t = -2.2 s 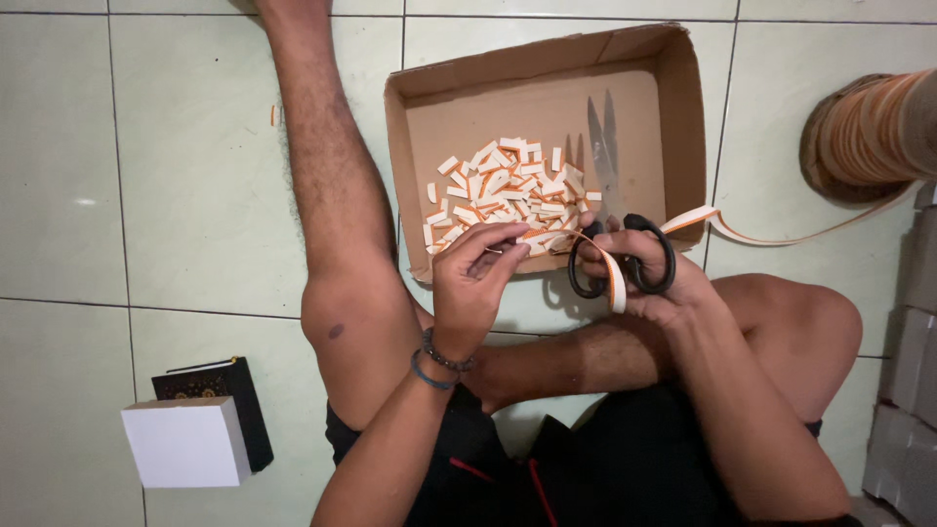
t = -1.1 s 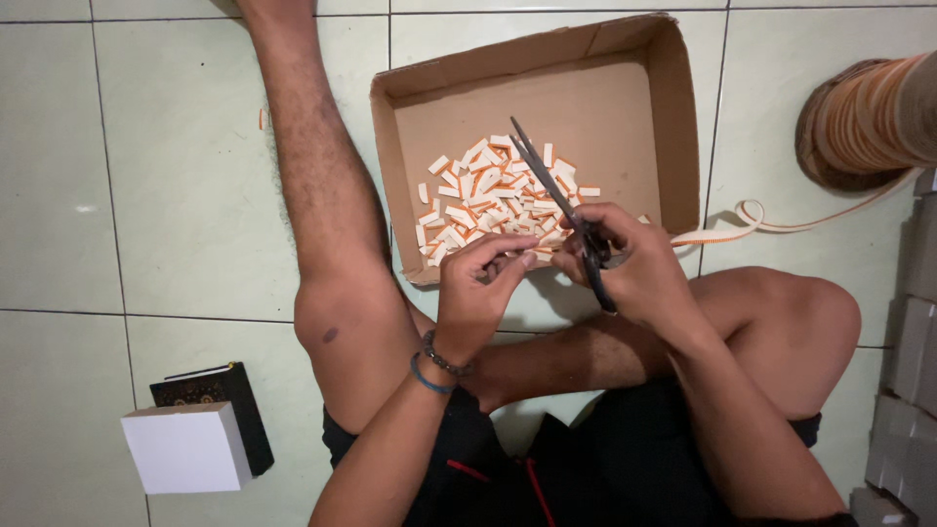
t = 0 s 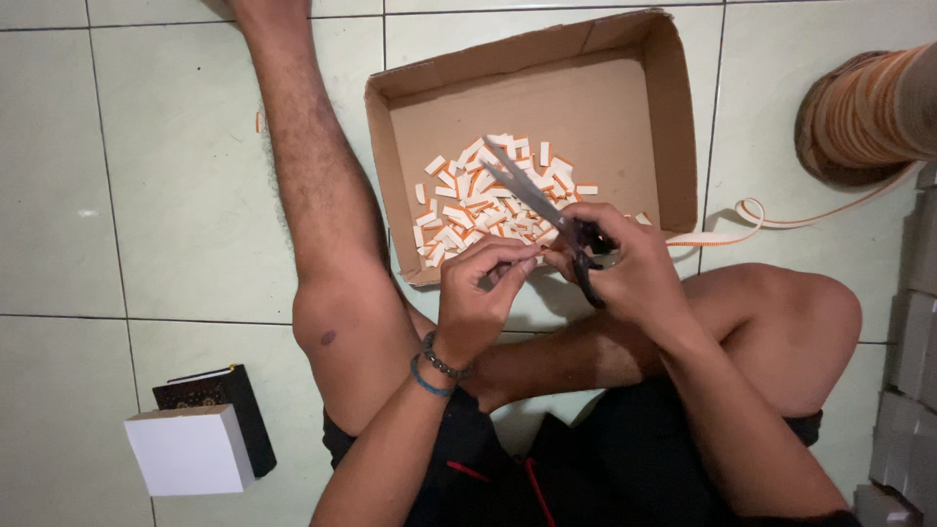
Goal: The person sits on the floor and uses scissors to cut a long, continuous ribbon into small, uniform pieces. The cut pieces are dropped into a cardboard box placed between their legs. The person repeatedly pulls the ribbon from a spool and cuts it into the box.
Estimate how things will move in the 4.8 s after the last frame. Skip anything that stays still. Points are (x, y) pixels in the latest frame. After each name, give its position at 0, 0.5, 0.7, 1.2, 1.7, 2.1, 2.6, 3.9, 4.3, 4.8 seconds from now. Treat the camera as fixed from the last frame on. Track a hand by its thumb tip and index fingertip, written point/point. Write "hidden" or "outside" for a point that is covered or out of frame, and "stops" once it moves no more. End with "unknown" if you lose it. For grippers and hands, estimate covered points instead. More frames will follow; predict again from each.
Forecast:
black-handled scissors: (559, 221) (581, 214) (575, 214) (565, 225) (566, 229) (565, 230) (659, 218) (544, 291) stops
long white and orange ribbon: (703, 239) (702, 240) (700, 241) (701, 235) (700, 233) (701, 234) (697, 231) (659, 176) (661, 175) (668, 151)
left hand: (529, 260)/(539, 250) (529, 257)/(537, 236) (532, 260)/(539, 248) (529, 258)/(539, 250) (538, 260)/(544, 254) (543, 263)/(544, 257) (515, 249)/(518, 242) (514, 262)/(519, 253) (516, 260)/(521, 252) (512, 247)/(514, 237)
right hand: (549, 257)/(559, 217) (551, 265)/(563, 225) (551, 260)/(563, 225) (553, 261)/(560, 227) (553, 264)/(560, 228) (556, 264)/(561, 228) (596, 303)/(588, 235) (525, 343)/(522, 319) (522, 339)/(525, 316) (532, 335)/(535, 314)

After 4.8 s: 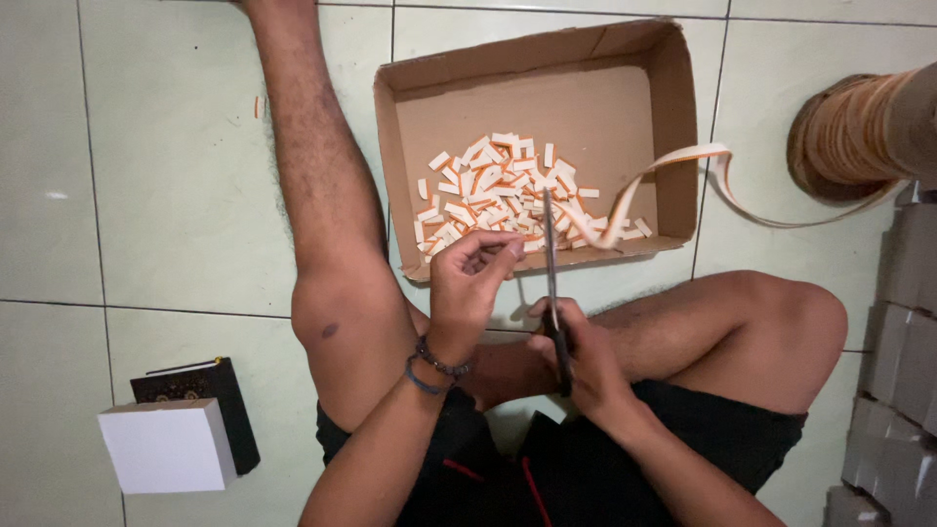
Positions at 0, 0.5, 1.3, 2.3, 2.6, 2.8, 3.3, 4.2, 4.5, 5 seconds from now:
black-handled scissors: (553, 290) (570, 191) (594, 195) (573, 213) (624, 175) (598, 193) (582, 201) (580, 207) stops
long white and orange ribbon: (681, 155) (686, 143) (684, 202) (678, 225) (698, 226) (685, 245) (689, 250) stops
left hand: (521, 244)/(523, 234) (518, 243)/(523, 234) (512, 233)/(521, 223) (521, 235)/(523, 226) (513, 234)/(516, 227) (513, 233)/(517, 228) (530, 243)/(527, 237) (532, 249)/(533, 246) (535, 251)/(536, 248) (542, 257)/(538, 248)
right hand: (534, 333)/(537, 312) (581, 229)/(583, 194) (562, 235)/(561, 220) (549, 251)/(547, 250) (564, 234)/(586, 191) (536, 266)/(562, 214) (541, 261)/(561, 216) (541, 256)/(561, 208) (547, 257)/(565, 214) (550, 261)/(563, 218)

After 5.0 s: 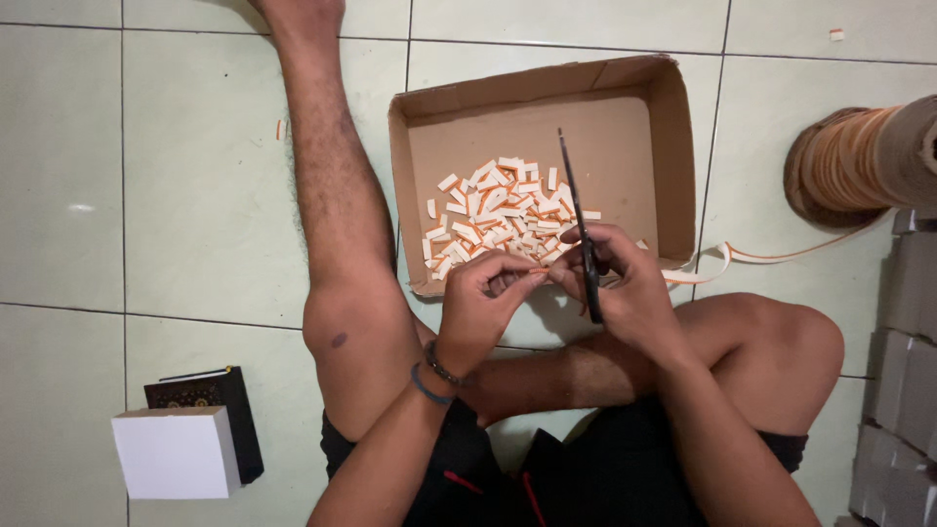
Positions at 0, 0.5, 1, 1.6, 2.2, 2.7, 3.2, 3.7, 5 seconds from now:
black-handled scissors: (583, 230) (712, 218) (540, 304) (530, 289) (531, 286) (537, 287) (580, 255) (555, 214) (913, 375)
long white and orange ribbon: (681, 277) (617, 263) (641, 194) (647, 198) (649, 198) (649, 191) (652, 173) (670, 167) (723, 290)
left hand: (544, 275)/(540, 267) (515, 263)/(516, 259) (485, 248)/(484, 240) (499, 256)/(500, 247) (503, 256)/(504, 249) (511, 264)/(514, 257) (499, 251)/(508, 240) (508, 249)/(506, 230) (573, 256)/(563, 241)
right hand: (552, 280)/(564, 239) (659, 302)/(662, 206) (533, 349)/(525, 325) (519, 333)/(514, 306) (522, 333)/(518, 309) (524, 326)/(515, 304) (551, 292)/(562, 261) (565, 249)/(564, 216) (873, 390)/(923, 363)

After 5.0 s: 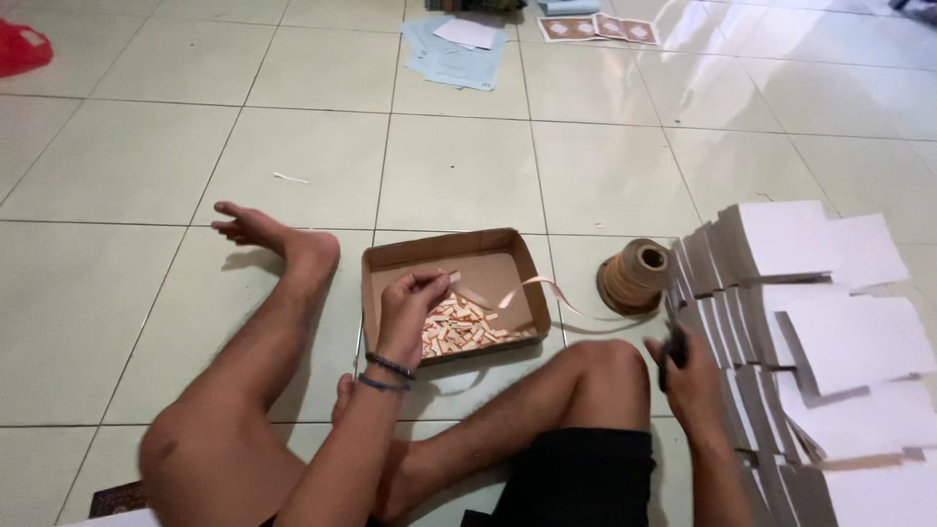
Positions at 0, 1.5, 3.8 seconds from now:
black-handled scissors: (672, 334) (623, 326) (623, 326)
long white and orange ribbon: (530, 281) (477, 261) (503, 254)
left hand: (448, 278)/(443, 275) (299, 269)/(297, 271) (158, 336)/(163, 335)
right hand: (648, 341)/(673, 325) (685, 413)/(684, 432) (782, 99)/(751, 97)

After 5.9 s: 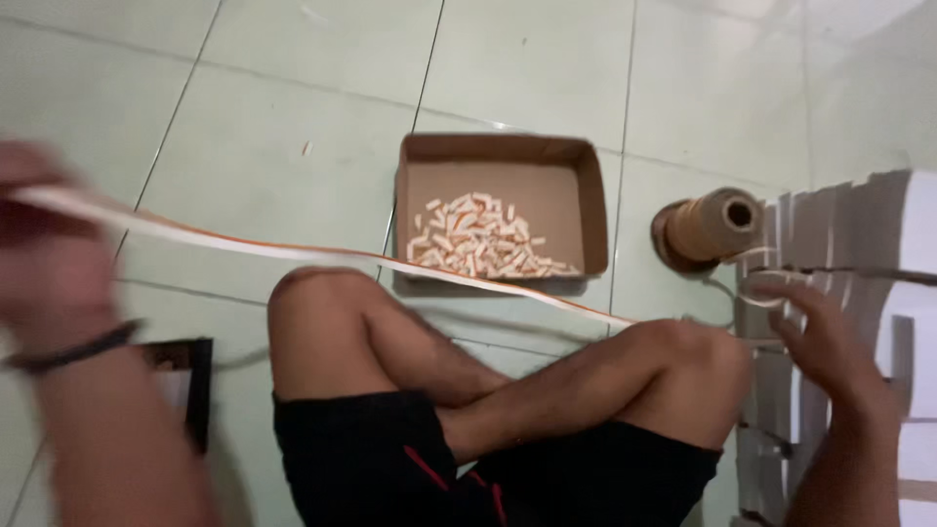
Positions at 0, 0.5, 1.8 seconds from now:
long white and orange ribbon: hidden (531, 346) (535, 296)
right hand: (773, 320)/(758, 295) (525, 273)/(514, 256) (510, 250)/(508, 238)

